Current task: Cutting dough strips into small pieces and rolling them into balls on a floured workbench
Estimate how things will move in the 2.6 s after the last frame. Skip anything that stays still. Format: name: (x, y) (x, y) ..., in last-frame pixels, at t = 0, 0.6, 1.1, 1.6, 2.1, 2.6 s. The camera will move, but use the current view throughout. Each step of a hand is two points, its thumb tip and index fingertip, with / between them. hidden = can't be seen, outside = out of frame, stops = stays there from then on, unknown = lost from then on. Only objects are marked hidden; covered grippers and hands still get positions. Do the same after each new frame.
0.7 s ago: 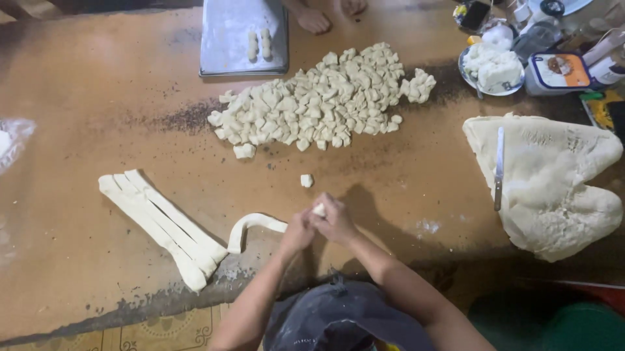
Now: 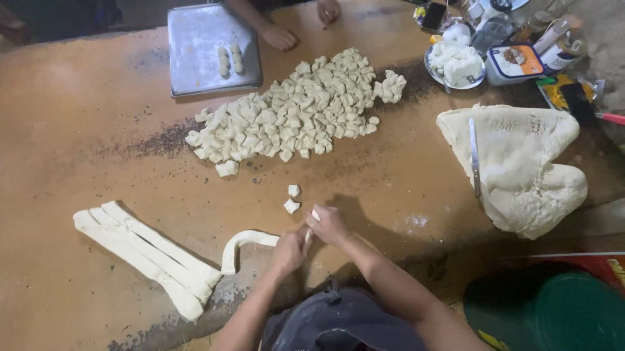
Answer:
curved dough strip: (252, 236) (251, 235) (245, 240) (241, 228) (244, 237) (241, 250)
small dough piece: (315, 214) (306, 190) stops
small dough piece: hidden (318, 210) (294, 200) stops
left hand: (317, 235)/(315, 243) (313, 235)/(310, 245) (294, 226)/(298, 218) (290, 228)/(289, 203) (283, 240)/(285, 202) (292, 246)/(298, 228)
right hand: (305, 215)/(316, 218) (303, 213)/(311, 214) (290, 221)/(291, 214) (285, 226)/(287, 221) (287, 229)/(293, 214) (292, 227)/(299, 206)

